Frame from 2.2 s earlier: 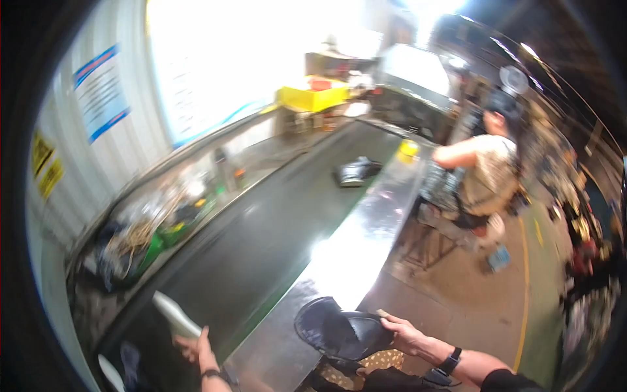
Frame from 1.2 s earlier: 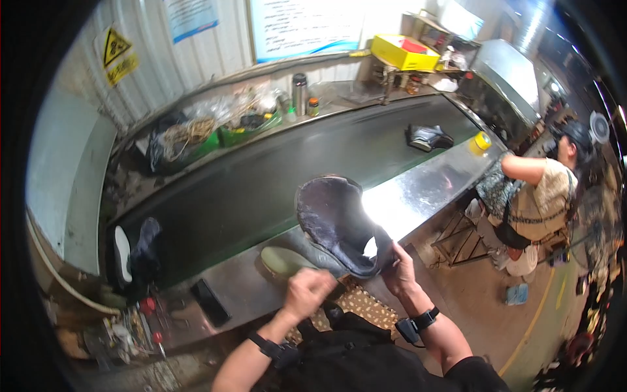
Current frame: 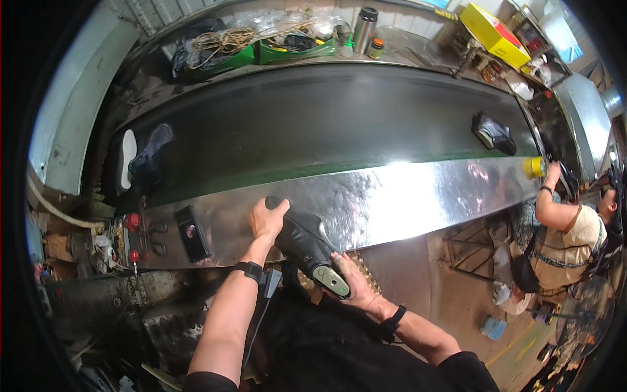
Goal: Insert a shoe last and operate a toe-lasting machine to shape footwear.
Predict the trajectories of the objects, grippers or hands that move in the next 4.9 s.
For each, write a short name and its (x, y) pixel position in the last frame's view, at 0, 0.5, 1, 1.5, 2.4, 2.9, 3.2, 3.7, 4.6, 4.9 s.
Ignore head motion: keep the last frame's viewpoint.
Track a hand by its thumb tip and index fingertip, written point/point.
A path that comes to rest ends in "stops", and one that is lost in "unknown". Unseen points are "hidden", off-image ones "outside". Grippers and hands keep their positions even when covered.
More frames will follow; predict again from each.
black leather shoe upper: (304, 241) (248, 304) outside outside outside outside outside outside outside outside
green shoe last: (330, 280) (305, 352) outside outside outside outside outside stops
left hand: (287, 203)/(275, 204) (229, 245)/(221, 240) outside outside outside outside outside outside outside outside
right hand: (326, 289)/(336, 257) (282, 275)/(292, 240) outside/(180, 387) outside (157, 389)/(154, 382) (153, 390)/(151, 384) (152, 390)/(153, 385) (166, 327)/(156, 304) (227, 283)/(230, 283) (272, 276)/(272, 269)

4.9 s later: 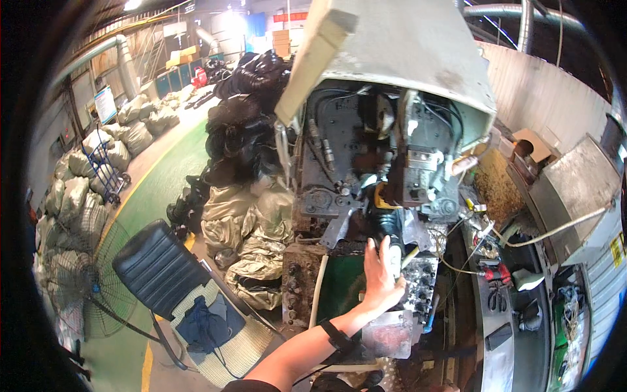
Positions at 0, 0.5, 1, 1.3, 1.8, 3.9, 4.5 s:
black leather shoe upper: (386, 225) (396, 235) (469, 279) hidden hidden hidden hidden
green shoe last: (393, 261) (390, 259) (458, 298) hidden hidden hidden hidden
black leather shoe upper: (530, 317) (530, 317) (530, 317) (531, 321) outside outside (482, 381)
green shoe last: (527, 280) (527, 280) (527, 280) (527, 280) (532, 288) outside outside
left hand: (398, 276)/(386, 238) (371, 263)/(357, 226) (483, 375)/(496, 359) (517, 339)/(533, 327) (524, 303)/(532, 288) (497, 391)/(496, 381) (520, 354)/(515, 351)
right hand: (448, 384)/(447, 382) (463, 387)/(464, 382) (493, 365)/(485, 354) outside outside outside (497, 390)/(492, 386)

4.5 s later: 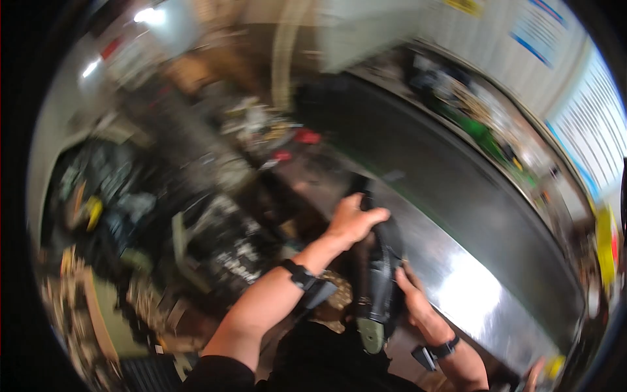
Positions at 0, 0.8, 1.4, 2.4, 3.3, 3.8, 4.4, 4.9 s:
black leather shoe upper: hidden hidden hidden hidden hidden hidden (89, 334) (164, 319)
green shoe last: hidden hidden hidden hidden hidden hidden (101, 345) (213, 370)
black leather shoe upper: (378, 265) (126, 274) (127, 246) (133, 246) stops
green shoe last: (370, 334) (143, 320) (137, 281) stops
left hand: (384, 211)/(378, 208) (143, 288)/(144, 276) (141, 265)/(147, 262) (147, 262)/(155, 256) (192, 325)/(195, 325) (222, 303)/(212, 295) (114, 341)/(118, 327) (131, 308)/(130, 287)
right hand: (398, 271)/(402, 259) (160, 260)/(164, 254) (157, 240)/(162, 230) (154, 234)/(163, 230) (248, 217)/(255, 212) (262, 216)/(274, 206) (191, 345)/(164, 313) (243, 366)/(232, 323)

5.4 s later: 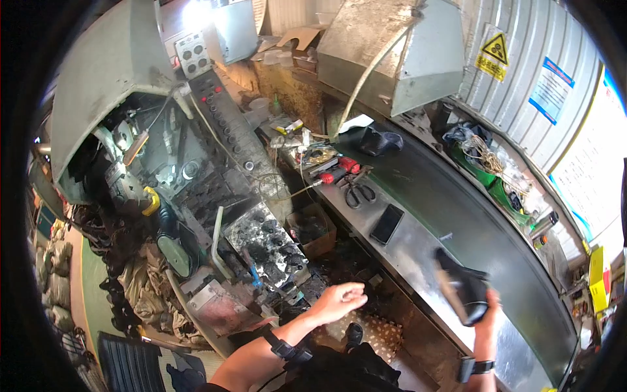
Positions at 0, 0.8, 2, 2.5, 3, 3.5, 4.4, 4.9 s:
black leather shoe upper: (462, 286) hidden hidden hidden (547, 327) stops
green shoe last: (477, 312) hidden hidden hidden hidden (550, 315) stops
black leather shoe upper: (170, 227) (170, 227) (174, 222) (185, 272) (309, 274) (502, 283) (531, 290) (531, 290)
green shoe last: (175, 257) (175, 257) (189, 244) (230, 304) (350, 328) (493, 299) (530, 275) (530, 275)
black leather shoe upper: (378, 142) (378, 142) (378, 142) (378, 142) (378, 142) (378, 142) (404, 164) (438, 239)
green shoe last: (355, 124) (355, 124) (355, 124) (355, 124) (355, 124) (355, 124) (355, 124) (375, 143)
left hand: (364, 301)/(362, 288) (295, 312)/(294, 301) (185, 308)/(185, 297) (161, 257)/(160, 235) (295, 241)/(297, 237) (365, 271)/(365, 272) (415, 180)/(413, 176) (354, 161)/(351, 140)
right hand: (492, 289)/(486, 283) (325, 207)/(325, 193) (194, 264)/(199, 223) (242, 319)/(230, 276) (339, 344)/(363, 303) (516, 289)/(512, 286) (444, 265)/(456, 263) (457, 270)/(462, 270)

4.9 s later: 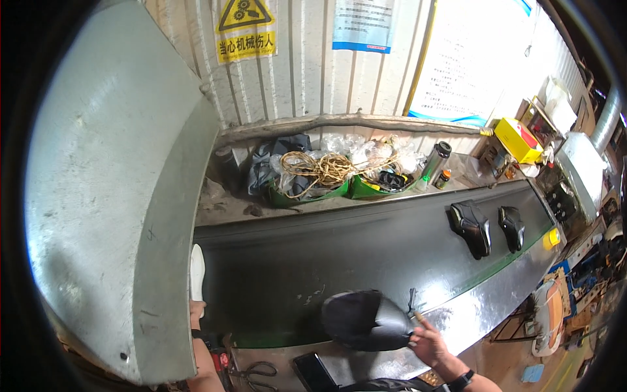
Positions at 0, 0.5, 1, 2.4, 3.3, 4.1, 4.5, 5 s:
black leather shoe upper: (366, 320) (420, 313) (443, 326) (382, 351) (397, 375) hidden hidden hidden
green shoe last: (197, 274) (294, 316) (388, 360) (414, 382) outside hidden hidden hidden
left hand: (204, 308)/(178, 290) (291, 339)/(289, 312) (410, 387)/(422, 377) (346, 315)/(342, 319) (367, 351)/(358, 351) unknown
right hand: (418, 333)/(417, 314) (447, 337)/(450, 321) (487, 335)/(469, 330) outside/(438, 368) outside/(430, 377) unknown

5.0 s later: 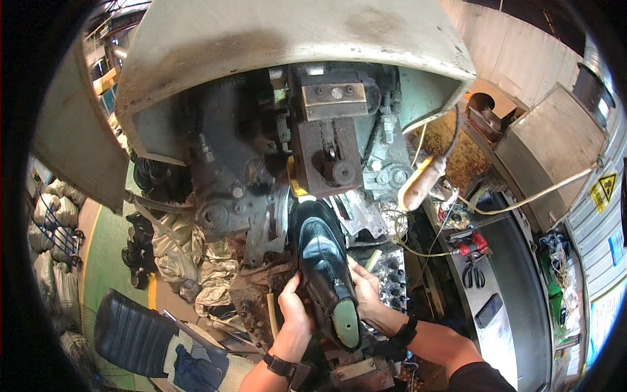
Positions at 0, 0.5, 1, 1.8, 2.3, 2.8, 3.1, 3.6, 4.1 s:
green shoe last: (346, 322) (341, 322) (343, 322) (343, 322) (343, 322) (335, 305) (331, 304) (336, 316) (336, 316)
left hand: (296, 273)/(311, 268) (297, 270)/(308, 268) (261, 282)/(269, 283) (276, 356)/(279, 354) (332, 317)/(297, 286) (344, 302)/(307, 275) (346, 305)/(305, 276) (307, 309)/(292, 284) (284, 339)/(269, 327)
right hand: (346, 266)/(341, 258) (345, 260)/(339, 256) (372, 265)/(365, 262) (442, 307)/(446, 301) (390, 285)/(390, 268) (374, 292)/(376, 285) (376, 290)/(377, 283) (377, 289)/(380, 283) (381, 289)/(386, 290)

